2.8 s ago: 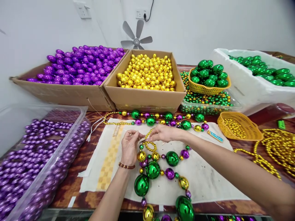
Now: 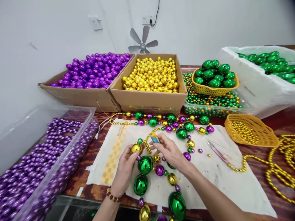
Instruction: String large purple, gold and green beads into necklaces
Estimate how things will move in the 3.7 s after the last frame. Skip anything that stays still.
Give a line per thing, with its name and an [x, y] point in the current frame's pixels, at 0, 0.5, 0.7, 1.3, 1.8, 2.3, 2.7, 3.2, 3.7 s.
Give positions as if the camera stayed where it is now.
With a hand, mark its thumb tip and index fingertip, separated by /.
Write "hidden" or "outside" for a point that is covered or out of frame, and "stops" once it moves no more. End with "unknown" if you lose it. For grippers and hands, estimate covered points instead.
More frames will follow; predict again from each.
purple, gold and green large-bead necklace: [159, 169] [149, 160] [147, 159] [146, 158] [146, 159] [147, 159] [146, 160] [155, 156] [153, 164]
blue lighter: [155, 140] [148, 129] [144, 124] [142, 128] [141, 128] [141, 128] [141, 127] [212, 141] [207, 135]
left hand: [139, 151]/[140, 145] [129, 133]/[135, 131] [129, 130]/[133, 130] [130, 130]/[133, 131] [130, 130]/[134, 131] [130, 131]/[134, 131] [131, 131]/[135, 131] [135, 133]/[136, 129] [138, 133]/[139, 125]
right hand: [154, 144]/[152, 144] [148, 133]/[147, 134] [145, 123]/[146, 131] [141, 121]/[144, 133] [141, 121]/[144, 132] [140, 123]/[144, 132] [141, 123]/[145, 131] [210, 142]/[208, 142] [176, 143]/[173, 138]

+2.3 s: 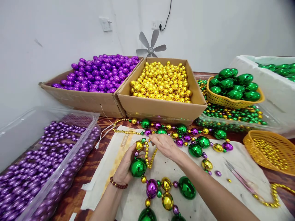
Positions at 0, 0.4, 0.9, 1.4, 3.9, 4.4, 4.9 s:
purple, gold and green large-bead necklace: [158, 183] [157, 183] [170, 182] [176, 206] outside hidden outside
blue lighter: [150, 140] [151, 139] [235, 163] [226, 154] stops
left hand: [139, 144]/[143, 144] [140, 145]/[143, 143] [147, 150]/[146, 142] [156, 157]/[155, 143] outside/[278, 212] unknown
right hand: [151, 135]/[154, 146] [151, 135]/[155, 145] [234, 165]/[230, 165] [195, 165]/[190, 157] unknown

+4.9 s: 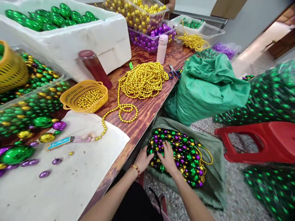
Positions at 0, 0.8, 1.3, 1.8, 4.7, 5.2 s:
strand of small gold beads: [119, 112] [119, 112] [119, 112] [119, 112] hidden [93, 138]
right hand: [161, 153]/[164, 143] [158, 150]/[159, 141] [124, 147]/[126, 152] [80, 151]/[81, 152] unknown

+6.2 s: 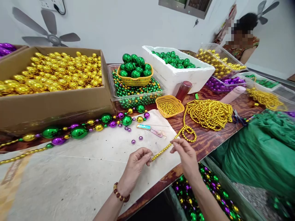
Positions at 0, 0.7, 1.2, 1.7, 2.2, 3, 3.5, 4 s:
strand of small gold beads: [164, 149] [175, 138] [175, 136] [173, 137] [176, 134] [162, 149] [162, 149] [175, 139]
left hand: [151, 153]/[153, 156] [159, 150]/[161, 150] [159, 145]/[160, 146] [159, 145]/[160, 149] [156, 143]/[158, 146] [159, 145]/[160, 151] [158, 148]/[159, 151] [141, 139]/[144, 134]
right hand: [174, 143]/[172, 142] [165, 150]/[163, 154] [164, 145]/[159, 141] [165, 151]/[154, 143] [161, 142]/[155, 143] [169, 130]/[171, 134] [167, 133]/[167, 137] [149, 150]/[145, 152]

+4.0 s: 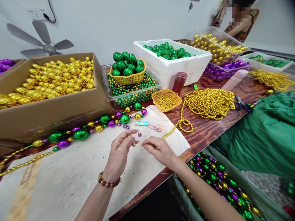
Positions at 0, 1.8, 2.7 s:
strand of small gold beads: [170, 133] outside outside
left hand: [135, 135]/[138, 130] outside outside
right hand: [145, 145]/[142, 148] outside outside/[119, 220]

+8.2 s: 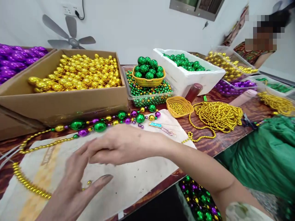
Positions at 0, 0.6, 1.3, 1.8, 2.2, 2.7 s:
pink thread snips: [167, 131] [167, 130] [175, 124] [182, 129] [178, 129] [182, 130]
strand of small gold beads: [29, 185] [77, 178] [58, 191] [78, 182] stops
left hand: [109, 174]/[102, 152] [115, 138]/[118, 138] [98, 143]/[100, 142] [134, 142]/[127, 132] [195, 150]/[194, 148] [158, 138]/[160, 142]
right hand: [90, 160]/[95, 168] [168, 128]/[170, 128] [179, 123]/[178, 123] [183, 130]/[185, 131] [184, 129]/[180, 131] [184, 134]/[183, 136]

